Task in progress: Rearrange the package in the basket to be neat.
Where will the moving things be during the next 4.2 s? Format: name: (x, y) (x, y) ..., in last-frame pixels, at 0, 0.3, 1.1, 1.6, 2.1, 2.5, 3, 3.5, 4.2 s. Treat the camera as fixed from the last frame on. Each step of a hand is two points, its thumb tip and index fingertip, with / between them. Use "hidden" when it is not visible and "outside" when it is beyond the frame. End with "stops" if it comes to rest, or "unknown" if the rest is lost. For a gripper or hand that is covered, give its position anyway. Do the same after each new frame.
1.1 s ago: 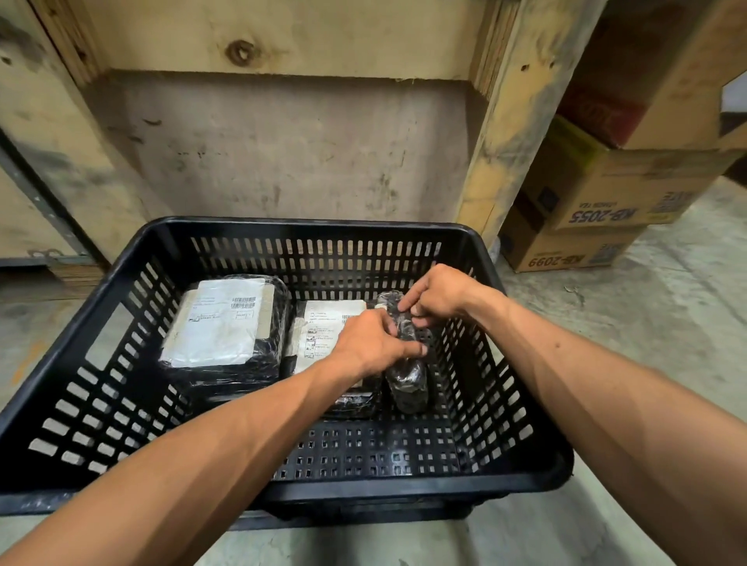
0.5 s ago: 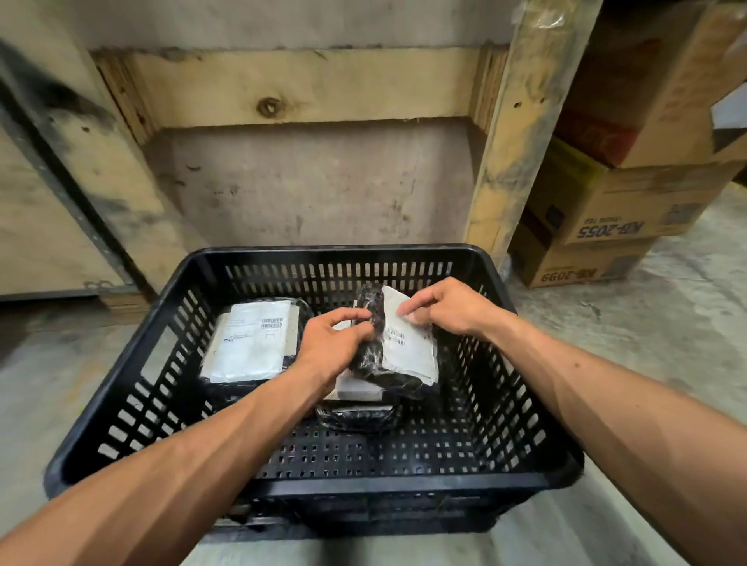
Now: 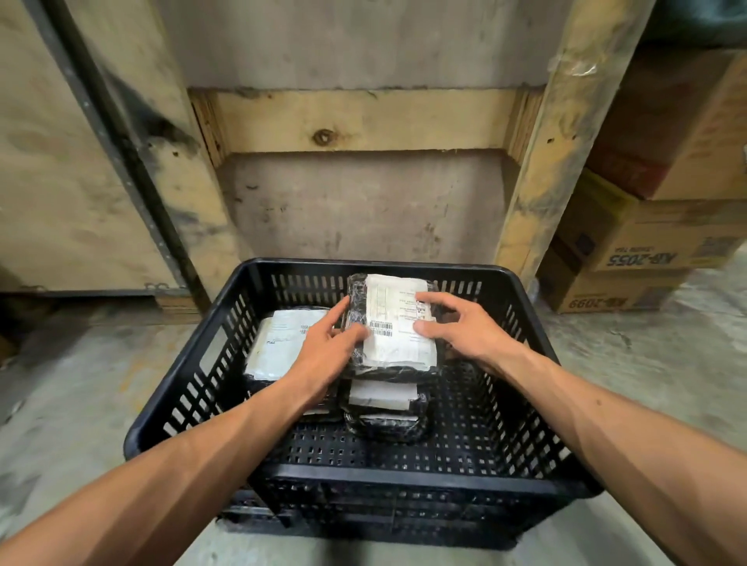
black plastic-wrapped package with white label: (393, 326) (377, 329) (386, 321) (380, 316) (394, 337) (392, 347) (389, 350) (381, 350) (379, 349)
left hand: (367, 332)/(353, 294) (355, 315)/(357, 288) (370, 328)/(346, 265) (363, 296)/(322, 245) (392, 367)/(356, 277) (384, 385)/(362, 295) (378, 382)/(365, 312) (371, 369)/(364, 324) (359, 385)/(358, 333)
right hand: (413, 324)/(414, 295) (414, 329)/(411, 293) (409, 316)/(412, 285) (395, 314)/(411, 248) (402, 350)/(422, 281) (405, 354)/(426, 297) (399, 350)/(415, 307) (395, 348)/(404, 317) (387, 348)/(393, 318)

